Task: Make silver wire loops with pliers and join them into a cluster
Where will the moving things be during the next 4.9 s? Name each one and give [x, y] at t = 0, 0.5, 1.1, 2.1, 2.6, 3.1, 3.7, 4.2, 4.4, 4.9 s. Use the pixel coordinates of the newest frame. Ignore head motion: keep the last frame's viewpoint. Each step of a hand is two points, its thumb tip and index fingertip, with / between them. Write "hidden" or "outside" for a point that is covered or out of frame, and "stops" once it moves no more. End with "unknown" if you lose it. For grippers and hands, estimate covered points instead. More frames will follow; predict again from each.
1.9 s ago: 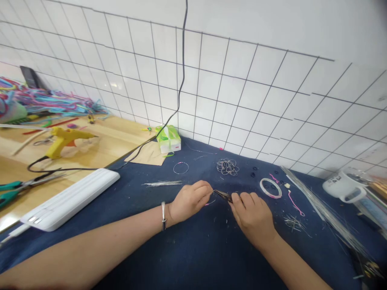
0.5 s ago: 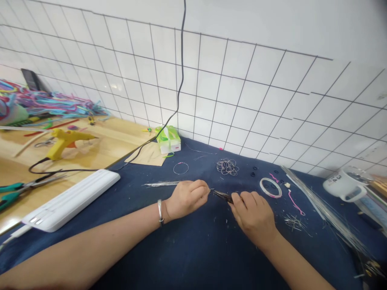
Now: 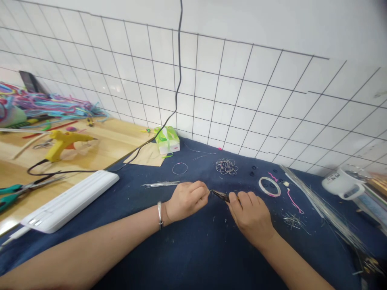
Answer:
silver wire loop with pink beads: [210, 193] hidden hidden hidden [206, 194] [207, 196] [204, 194] [214, 214] stops
left hand: [206, 195]/[206, 196] [206, 196]/[207, 197] [207, 197]/[208, 198] [205, 195]/[208, 196] [204, 191]/[209, 193] [207, 192]/[212, 194] [205, 187]/[207, 190] [217, 203]/[217, 207] stops
right hand: [233, 204]/[231, 194] [230, 204]/[230, 195] [230, 203]/[229, 199] [228, 205]/[228, 201] [231, 203]/[231, 196] [230, 204]/[230, 197] [231, 201]/[233, 198] [220, 209]/[220, 213] [224, 207]/[220, 210] [224, 206]/[220, 210]

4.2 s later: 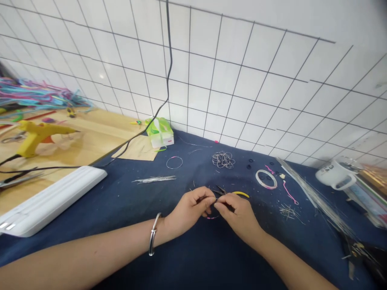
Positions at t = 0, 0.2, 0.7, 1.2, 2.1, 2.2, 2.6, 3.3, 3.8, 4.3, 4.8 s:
silver wire loop with pink beads: [211, 209] [213, 208] [214, 208] [209, 215] [209, 214] [209, 214] [208, 217] [211, 205] [209, 204] [180, 161] [180, 162]
left hand: [214, 198]/[215, 203] [213, 197]/[214, 202] [213, 200]/[216, 201] [209, 202]/[212, 207] [211, 200]/[213, 205] [211, 201]/[212, 206] [210, 203]/[210, 209] [211, 194]/[212, 200] [210, 192]/[210, 197] [183, 153]/[183, 152] [188, 162]/[190, 162]
right hand: [218, 204]/[217, 208] [221, 202]/[218, 205] [222, 201]/[218, 205] [219, 206]/[215, 212] [219, 204]/[216, 209] [219, 204]/[216, 210] [218, 206]/[216, 214] [223, 199]/[219, 204] [222, 201]/[217, 203] [233, 175]/[233, 173] [230, 160]/[230, 162]

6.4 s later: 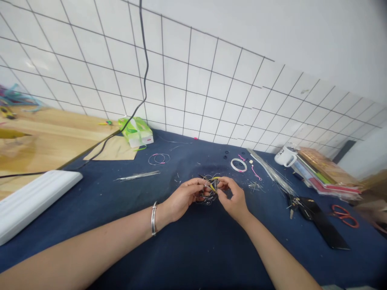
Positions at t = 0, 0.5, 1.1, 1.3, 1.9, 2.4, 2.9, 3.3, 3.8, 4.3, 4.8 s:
cluster of silver wire loops: [209, 189] [208, 191] [206, 195] [206, 195] [205, 194] [208, 189] [206, 196] [212, 186] [210, 186] [209, 186] [210, 181]
left hand: [205, 187]/[209, 185] [207, 185]/[211, 186] [206, 185]/[205, 190] [204, 182]/[203, 187] [204, 181]/[203, 186] [201, 177]/[202, 182] [201, 179]/[200, 182] [195, 172]/[205, 176] [203, 182]/[204, 178] [202, 178]/[206, 176] [205, 183]/[206, 174]
right hand: [221, 191]/[218, 181] [222, 189]/[217, 186] [220, 190]/[215, 187] [222, 189]/[217, 187] [221, 189]/[216, 187] [224, 185]/[221, 184] [223, 182]/[216, 185] [225, 181]/[221, 183] [229, 178]/[222, 179] [221, 183]/[219, 184] [222, 181]/[221, 182]

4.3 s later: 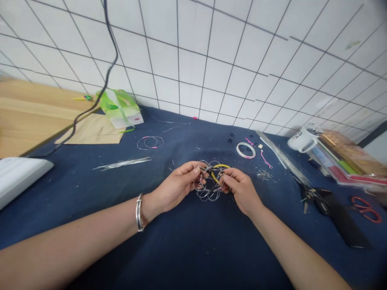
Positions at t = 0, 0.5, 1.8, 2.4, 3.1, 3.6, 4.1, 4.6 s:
cluster of silver wire loops: [210, 181] [212, 175] [207, 173] [212, 180] [216, 174] [215, 172] [216, 178] [211, 192]
left hand: [200, 170]/[206, 167] [204, 177]/[206, 164] [208, 187]/[206, 178] [208, 188]/[207, 185] [210, 192]/[215, 191] [209, 189]/[210, 188] [208, 185]/[208, 183] [203, 181]/[213, 194]
right hand: [226, 176]/[222, 177] [228, 174]/[225, 174] [208, 204]/[204, 178] [219, 191]/[212, 186] [220, 188]/[217, 190] [218, 191]/[219, 193] [223, 186]/[222, 190] [229, 186]/[223, 187]

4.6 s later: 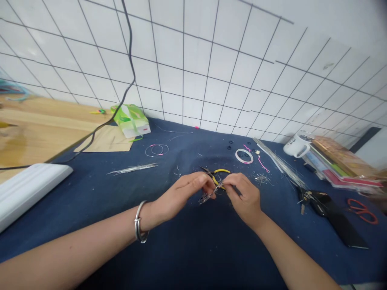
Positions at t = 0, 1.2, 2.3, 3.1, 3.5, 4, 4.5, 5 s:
cluster of silver wire loops: [213, 188] [212, 175] [209, 175] [210, 179] [213, 177] [213, 185] [214, 190] [216, 188]
left hand: [207, 178]/[215, 190] [210, 194]/[211, 196] [211, 193]/[210, 196] unknown
right hand: [228, 185]/[223, 185] [220, 192]/[215, 191] [219, 191]/[215, 189] [226, 187]/[225, 188] [221, 189]/[216, 188] [219, 188]/[214, 183] [220, 191]/[214, 186] [222, 187]/[221, 192]

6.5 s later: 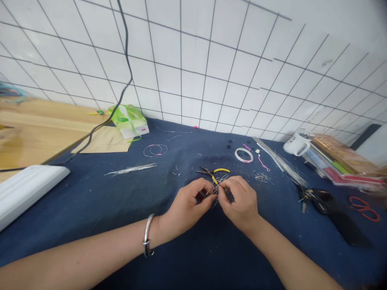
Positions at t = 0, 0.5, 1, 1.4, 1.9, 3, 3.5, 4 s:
cluster of silver wire loops: [216, 191] [215, 194] [214, 191] [215, 190] [218, 180] [202, 169] [205, 173] [203, 171]
left hand: [212, 196]/[213, 196] [212, 190]/[210, 190] [216, 194]/[213, 190] [210, 183]/[210, 193] [210, 185]/[215, 186] [198, 181]/[202, 180] [191, 170]/[194, 171] [200, 177]/[203, 177]
right hand: [225, 189]/[221, 188] [225, 189]/[222, 189] [224, 188]/[222, 191] [220, 192]/[218, 195] [218, 188]/[216, 187] [206, 174]/[205, 180] [214, 173]/[211, 177] [209, 177]/[207, 180]

